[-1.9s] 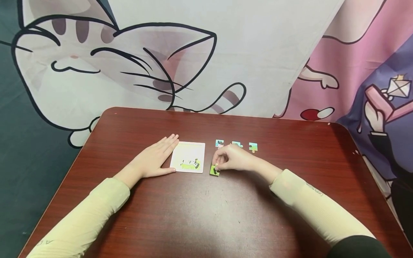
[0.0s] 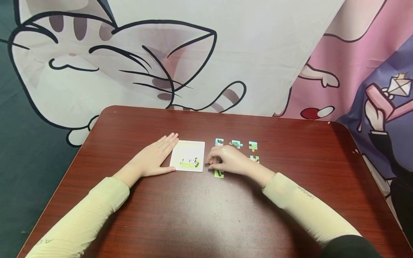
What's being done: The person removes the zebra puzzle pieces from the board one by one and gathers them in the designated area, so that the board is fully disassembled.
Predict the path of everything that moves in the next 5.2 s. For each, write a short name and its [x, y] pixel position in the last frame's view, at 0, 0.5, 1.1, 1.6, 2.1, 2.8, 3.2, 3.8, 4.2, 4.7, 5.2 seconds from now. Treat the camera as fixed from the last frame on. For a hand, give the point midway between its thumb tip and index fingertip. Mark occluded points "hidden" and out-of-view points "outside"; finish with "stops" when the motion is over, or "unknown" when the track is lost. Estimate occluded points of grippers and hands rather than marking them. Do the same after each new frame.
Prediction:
green puzzle piece with zebra legs: [188, 164] [188, 164] [187, 164] [187, 164] [187, 164] [187, 164] [187, 164] [187, 163] [191, 161] [213, 160] [230, 167]
right hand: [207, 167] [195, 163] [186, 163] [186, 164] [186, 164] [186, 164] [186, 164] [183, 162] [190, 158] [212, 157] [230, 164]

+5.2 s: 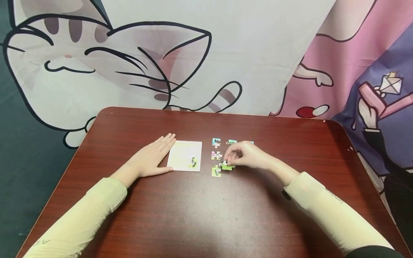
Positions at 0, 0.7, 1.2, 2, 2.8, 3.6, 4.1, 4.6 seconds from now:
green puzzle piece with zebra legs: [226, 166] [234, 174] stops
right hand: [227, 164] [233, 171] [234, 171] [234, 171] [215, 164] [195, 159] [191, 163] [191, 164]

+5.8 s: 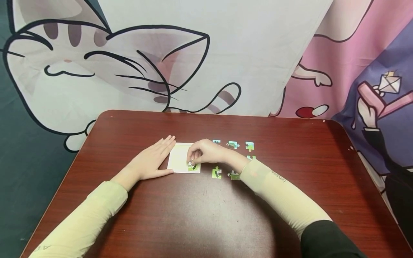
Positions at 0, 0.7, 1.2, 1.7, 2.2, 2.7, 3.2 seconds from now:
green corner puzzle piece with black marking: [192, 166] [204, 158] [224, 160] [244, 169] [254, 176] stops
right hand: [189, 164] [202, 155] [224, 156] [243, 166] [252, 173] stops

